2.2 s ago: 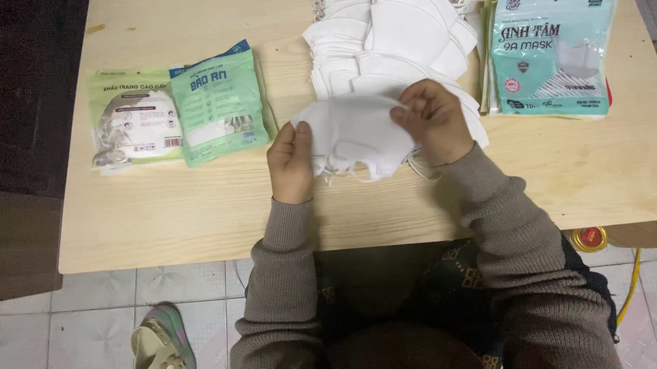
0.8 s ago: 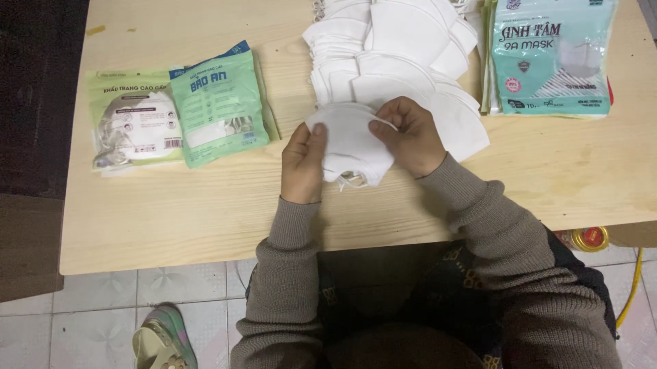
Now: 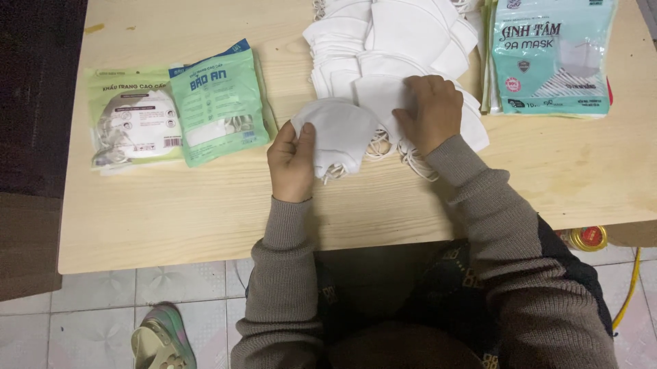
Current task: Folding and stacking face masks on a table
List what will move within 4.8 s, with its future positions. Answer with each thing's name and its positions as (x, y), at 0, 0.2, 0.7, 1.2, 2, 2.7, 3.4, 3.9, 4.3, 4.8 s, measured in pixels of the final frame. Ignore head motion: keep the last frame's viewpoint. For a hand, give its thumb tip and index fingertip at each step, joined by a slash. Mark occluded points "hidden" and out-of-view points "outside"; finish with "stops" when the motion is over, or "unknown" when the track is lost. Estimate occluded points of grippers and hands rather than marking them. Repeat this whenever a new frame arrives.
stack of white face masks: (335, 135) (334, 136) (331, 134) (314, 126) (350, 151) (354, 149) (346, 145) (333, 140) (329, 139) (323, 135)
white folded face mask: (388, 103) (388, 103) (383, 106) (381, 102) (354, 149) (353, 149) hidden hidden hidden hidden
white folded face mask: hidden hidden hidden hidden (379, 97) (379, 97) (379, 97) (379, 97) (381, 108) (375, 125)
left hand: (307, 124)/(309, 111) (306, 123)/(310, 111) (305, 124)/(307, 111) (292, 126)/(291, 108) (321, 137)/(327, 129) (320, 131)/(329, 120) (317, 129)/(323, 120) (305, 126)/(309, 116) stops
right hand: (401, 112)/(408, 81) (401, 112)/(410, 81) (403, 93)/(410, 90) (420, 85)/(431, 76) (377, 131)/(378, 117) (372, 129)/(378, 122) (392, 104)/(401, 87) (399, 103)/(405, 94) (399, 107)/(403, 96) (385, 114)/(390, 99)

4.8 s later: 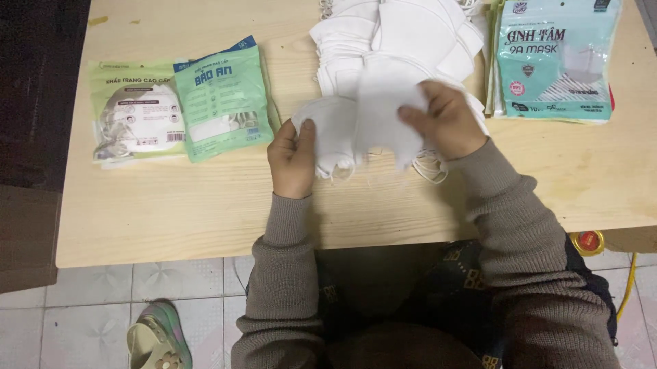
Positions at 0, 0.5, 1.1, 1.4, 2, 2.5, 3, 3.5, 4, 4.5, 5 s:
stack of white face masks: (328, 133) (354, 147) (353, 146) (353, 146) (343, 142) (355, 146) (354, 145) (348, 144) (353, 156) (351, 158) (348, 183)
white folded face mask: (392, 121) (361, 147) hidden hidden hidden hidden hidden hidden hidden hidden hidden
white folded face mask: hidden (396, 86) (396, 86) (396, 86) (398, 96) (360, 146) hidden hidden hidden hidden hidden
white folded face mask: hidden hidden hidden hidden hidden (398, 86) (398, 86) (413, 67) (356, 154) hidden hidden
left hand: (306, 122)/(310, 112) (325, 126)/(333, 119) (331, 131)/(330, 118) (332, 133)/(338, 127) (325, 129)/(331, 123) (329, 129)/(331, 119) (328, 129)/(334, 120) (322, 128)/(330, 122) (316, 133)/(323, 123) (331, 149)/(319, 128) (315, 155)/(300, 137)
right hand: (392, 113)/(397, 99) (361, 132)/(369, 132) (392, 100)/(398, 82) (407, 104)/(425, 69) (419, 80)/(424, 79) (371, 127)/(373, 121) (410, 99)/(423, 74) (428, 74)/(442, 68) (370, 153)/(371, 127) (378, 138)/(369, 117) (377, 173)/(355, 153)

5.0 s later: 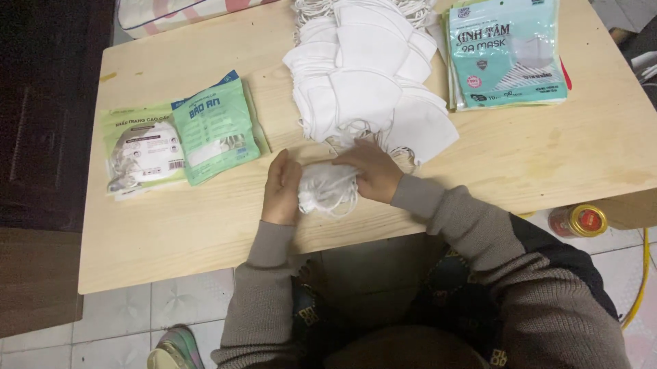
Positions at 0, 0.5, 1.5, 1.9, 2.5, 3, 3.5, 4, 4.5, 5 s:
stack of white face masks: (328, 187) (332, 170) (321, 157) (331, 153) (313, 176) (317, 176) (316, 175) (318, 176) stops
left hand: (293, 164)/(280, 151) (287, 152)/(311, 144) (293, 162)/(292, 155) (313, 151)/(304, 132) (274, 132)/(287, 129) (276, 138)/(290, 135) (281, 139)/(296, 136) (286, 139)/(301, 137) (289, 140)/(304, 138) (290, 136)/(306, 137)
right hand: (355, 176)/(332, 160) (337, 184)/(339, 158) (370, 133)/(351, 117) (344, 155)/(346, 136) (325, 192)/(319, 169) (332, 169)/(326, 155) (324, 176)/(315, 157) (321, 186)/(317, 162) (330, 169)/(320, 160) (332, 169)/(325, 158)

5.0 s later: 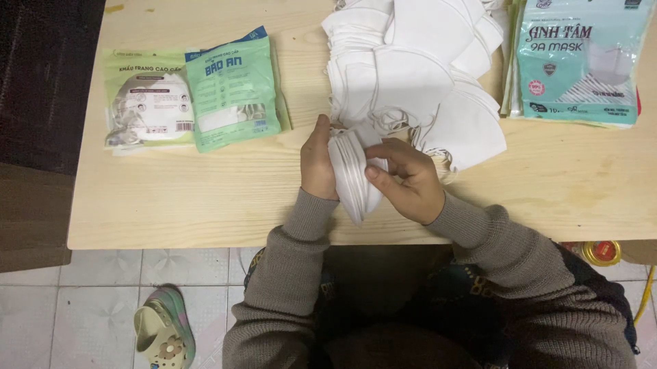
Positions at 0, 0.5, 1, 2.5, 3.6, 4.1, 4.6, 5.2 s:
stack of white face masks: (354, 172) (356, 172) (356, 171) (359, 172) (360, 170) (360, 139) (349, 144) (303, 131)
left hand: (322, 117)/(338, 119) (327, 117)/(340, 119) (328, 118)/(338, 116) (332, 119)/(349, 130) (327, 119)/(342, 129) (354, 150)/(354, 137) (351, 166)/(335, 144) (314, 154)/(295, 130)
right hand: (371, 168)/(364, 153) (368, 173)/(365, 151) (381, 164)/(364, 150) (366, 177)/(363, 151) (365, 171)/(378, 114) (396, 142)/(404, 117) (366, 166)/(377, 119) (519, 112)/(522, 93)

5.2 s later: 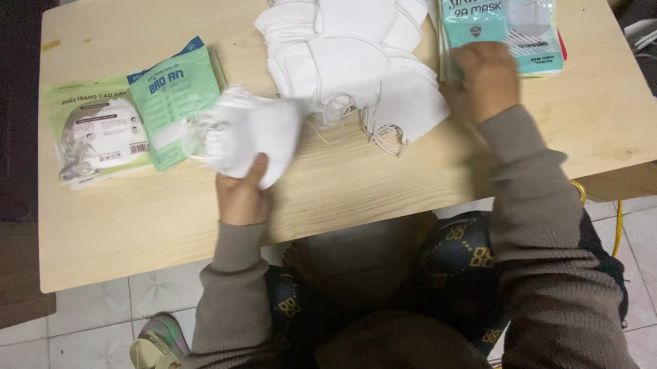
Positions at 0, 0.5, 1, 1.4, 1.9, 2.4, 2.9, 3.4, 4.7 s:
stack of white face masks: (249, 135) (207, 140) (167, 163) (141, 168) (286, 166) (361, 118) (364, 130) (337, 144) (334, 178)
teal Anh Tam mask pouch: (503, 27) (501, 22) (467, 22) (312, 190) (268, 208) (268, 208) (270, 186) (267, 186) (281, 182)
left hand: (264, 156)/(244, 136) (224, 160)/(203, 142) (191, 182)/(162, 161) (164, 178)/(137, 174) (291, 189)/(271, 151) (329, 165)/(290, 138) (311, 175)/(303, 158) (300, 165)/(298, 164) (313, 171)/(310, 173)
right hand: (455, 81)/(453, 62) (490, 74)/(490, 65) (476, 51)/(483, 40) (276, 147)/(261, 127) (320, 143)/(313, 147) (368, 128)/(362, 104) (371, 137)/(361, 112) (347, 153)/(340, 133) (322, 184)/(324, 168)

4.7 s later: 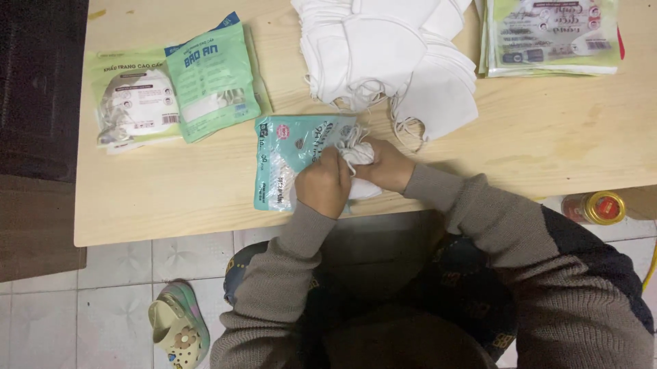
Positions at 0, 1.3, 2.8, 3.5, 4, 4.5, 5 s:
teal Anh Tam mask pouch: (306, 162) (341, 174) (362, 140) (325, 149) (291, 33) (257, 26) (197, 43)
left hand: (337, 155)/(334, 158) (403, 197)/(386, 171) (384, 221)/(368, 163) (277, 147)/(288, 145) (328, 146)/(273, 128) (337, 145)/(295, 133) (351, 138)/(318, 115)
right hand: (345, 171)/(348, 155) (396, 203)/(391, 189) (382, 110)/(378, 97) (359, 150)/(352, 129) (314, 61)/(318, 39) (271, 29)/(279, 13) (319, 26)/(315, 15)

